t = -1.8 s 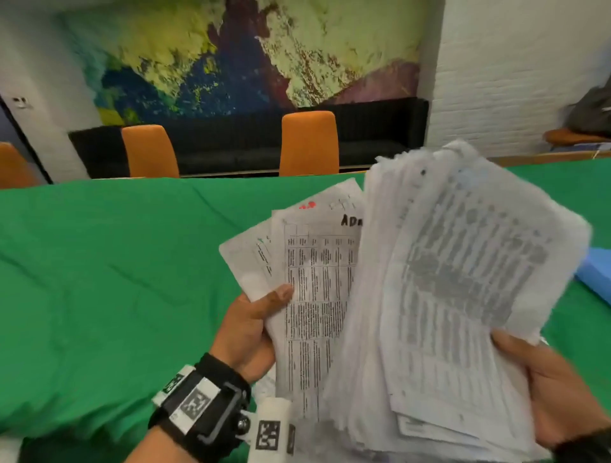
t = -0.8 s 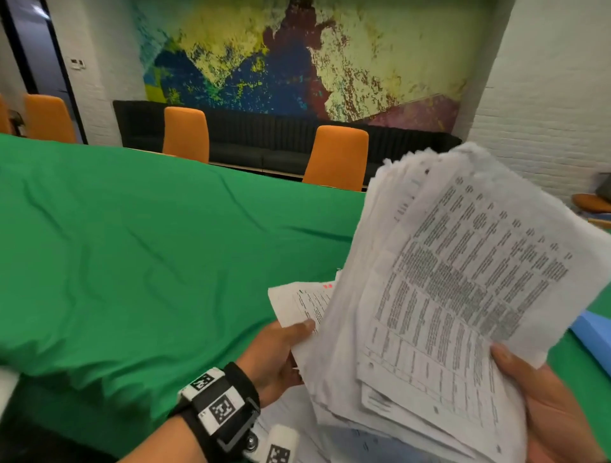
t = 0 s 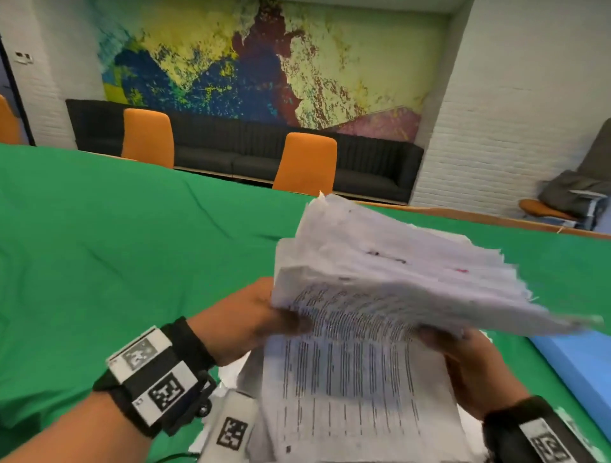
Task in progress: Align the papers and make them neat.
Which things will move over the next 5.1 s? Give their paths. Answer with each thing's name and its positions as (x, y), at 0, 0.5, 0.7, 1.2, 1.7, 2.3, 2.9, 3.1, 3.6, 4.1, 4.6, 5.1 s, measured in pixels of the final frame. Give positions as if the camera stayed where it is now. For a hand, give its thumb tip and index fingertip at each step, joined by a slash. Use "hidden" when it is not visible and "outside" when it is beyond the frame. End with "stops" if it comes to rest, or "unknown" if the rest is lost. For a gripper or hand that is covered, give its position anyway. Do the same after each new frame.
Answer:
thick stack of printed papers: (372, 320) (340, 293) (341, 300) (328, 326) (326, 328) (360, 317) (323, 332) (316, 344) (532, 373) (553, 407) (558, 410) (562, 410)
single sheet printed on one side: hidden hidden hidden hidden hidden hidden hidden hidden (370, 309) (374, 314) (349, 288) (346, 279)
left hand: (307, 320)/(331, 288) (297, 286)/(295, 266) (297, 291)/(298, 271) (301, 295)/(259, 251) (297, 307)/(270, 282) (300, 341)/(296, 317) (285, 342)/(266, 309) (285, 329)/(269, 315) (332, 307)/(333, 297) (352, 324)/(355, 323) (360, 327)/(355, 349) (366, 322)/(379, 355)
right hand: (413, 328)/(415, 307) (393, 303)/(385, 281) (375, 305)/(375, 284) (378, 319)/(372, 307) (363, 344)/(363, 334) (408, 328)/(396, 304) (362, 351)/(362, 320) (349, 356)/(349, 332) (566, 404)/(560, 385) (585, 441)/(582, 424) (593, 446)/(587, 423) (595, 442)/(591, 422)

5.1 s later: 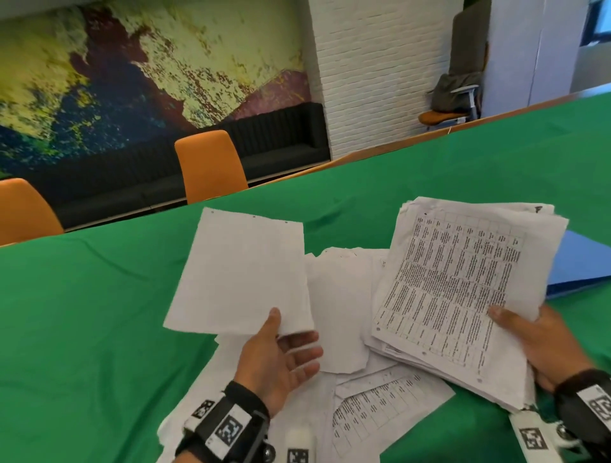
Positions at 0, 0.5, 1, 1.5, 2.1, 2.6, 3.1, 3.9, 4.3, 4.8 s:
thick stack of printed papers: (463, 294) (462, 294) (430, 298) (425, 307) (428, 306) (428, 306) (427, 270) (330, 347) (302, 343) (253, 344)
single sheet printed on one side: (243, 275) (304, 312) (299, 312) (302, 320) (300, 326) (306, 322) (248, 282) (215, 403) (177, 385) hidden
left hand: (279, 306)/(307, 329) (291, 324)/(290, 353) (261, 314)/(246, 307) (246, 330)/(243, 335) (267, 347)/(266, 342) (287, 350)/(287, 337) (155, 318)/(189, 302) (185, 372)/(162, 398) (167, 379)/(174, 340) (117, 347)/(161, 316)
right hand: (488, 309)/(487, 291) (499, 315)/(485, 288) (462, 309)/(455, 292) (459, 314)/(454, 297) (459, 314)/(453, 298) (458, 317)/(452, 299) (457, 286)/(446, 268) (367, 360)/(351, 335) (336, 365)/(324, 337) (309, 352)/(288, 330)

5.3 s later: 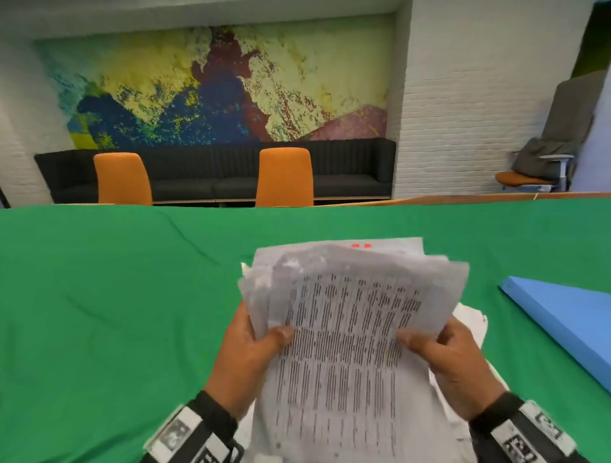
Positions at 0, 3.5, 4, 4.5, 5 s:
thick stack of printed papers: (346, 348) (509, 291) (480, 302) (449, 313) (376, 379)
small bunch of sheets with printed tables: hidden (327, 420) (282, 394) (282, 435) (221, 239)
left hand: (294, 327)/(287, 295) outside (190, 366)/(206, 352) (199, 402)/(197, 385) (139, 290)/(146, 269)
right hand: (397, 333)/(397, 310) (563, 351)/(499, 342) unknown

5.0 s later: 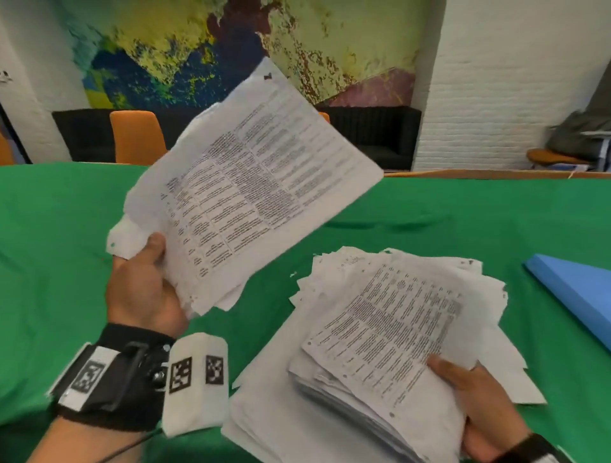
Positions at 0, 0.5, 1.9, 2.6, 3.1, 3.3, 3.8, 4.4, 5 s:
thick stack of printed papers: (391, 344) (378, 403) (378, 304) (371, 303) (370, 294) (375, 251) (379, 294) (382, 297) (385, 301)
small bunch of sheets with printed tables: (243, 191) (348, 342) hidden hidden hidden hidden hidden hidden hidden
left hand: (160, 240)/(165, 221) (287, 365)/(282, 342) (332, 297)/(318, 252) (335, 282)/(281, 239) (338, 285)/(305, 263) (339, 256)/(317, 233) (341, 254)/(329, 205) (330, 249)/(329, 220) (328, 252)/(326, 220)
right hand: (426, 362)/(420, 332) (394, 358)/(385, 347) (423, 320)/(423, 288) (423, 303)/(436, 271) (416, 289)/(420, 271) (420, 270)/(425, 255) (417, 300)/(463, 236) (447, 257)/(453, 217) (474, 239)/(472, 240)

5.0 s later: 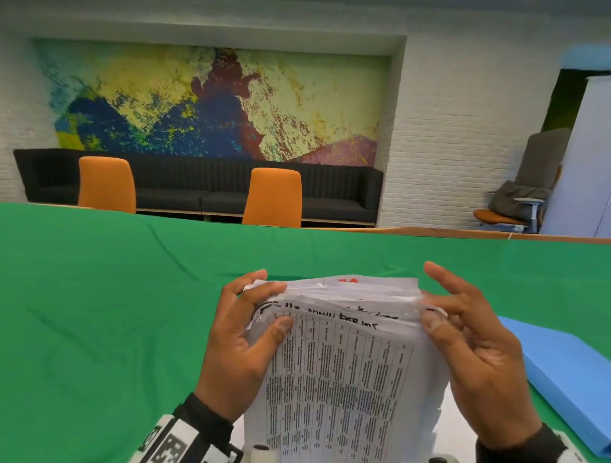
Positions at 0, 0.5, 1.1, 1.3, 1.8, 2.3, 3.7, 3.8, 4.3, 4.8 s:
thick stack of printed papers: (342, 377) (341, 376) (344, 381) (343, 381) (343, 383) (343, 383) (336, 362) (336, 357) (435, 364) (485, 417)
several white sheets with printed tables: hidden hidden hidden hidden hidden hidden hidden hidden outside (311, 415)
left hand: (289, 324)/(288, 292) (283, 322)/(281, 287) (290, 334)/(282, 292) (288, 334)/(280, 293) (285, 334)/(278, 294) (284, 332)/(279, 293) (298, 353)/(266, 315) (294, 350)/(276, 318) (312, 439)/(312, 387) outside
right hand: (419, 315)/(417, 317) (423, 341)/(439, 308) (400, 350)/(412, 344) (396, 339)/(411, 336) (407, 347)/(417, 309) (412, 335)/(438, 328) (373, 375)/(370, 355) (373, 371)/(370, 354) (478, 391)/(472, 380) (527, 448)/(522, 431)

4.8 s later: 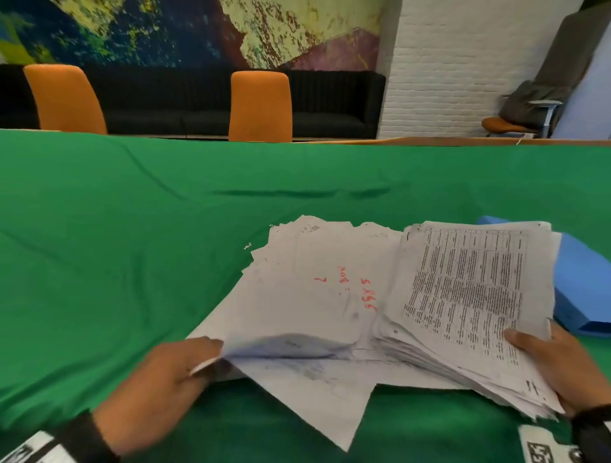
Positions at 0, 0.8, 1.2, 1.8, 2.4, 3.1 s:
thick stack of printed papers: (470, 305) (375, 316) (363, 366) (369, 377) (335, 337) (376, 270)
several white sheets with printed tables: (296, 310) (263, 208) (320, 306) (318, 319) hidden hidden
left hand: (233, 362)/(253, 355) (155, 229)/(187, 229) (245, 321)/(259, 307) (253, 329)/(258, 306) (313, 382)/(282, 342) (309, 248)/(290, 221)
right hand: (506, 329)/(504, 316) (413, 326)/(404, 311) (386, 345)/(382, 319) (381, 342)/(377, 313) (402, 305)/(373, 304) (415, 286)/(404, 263)

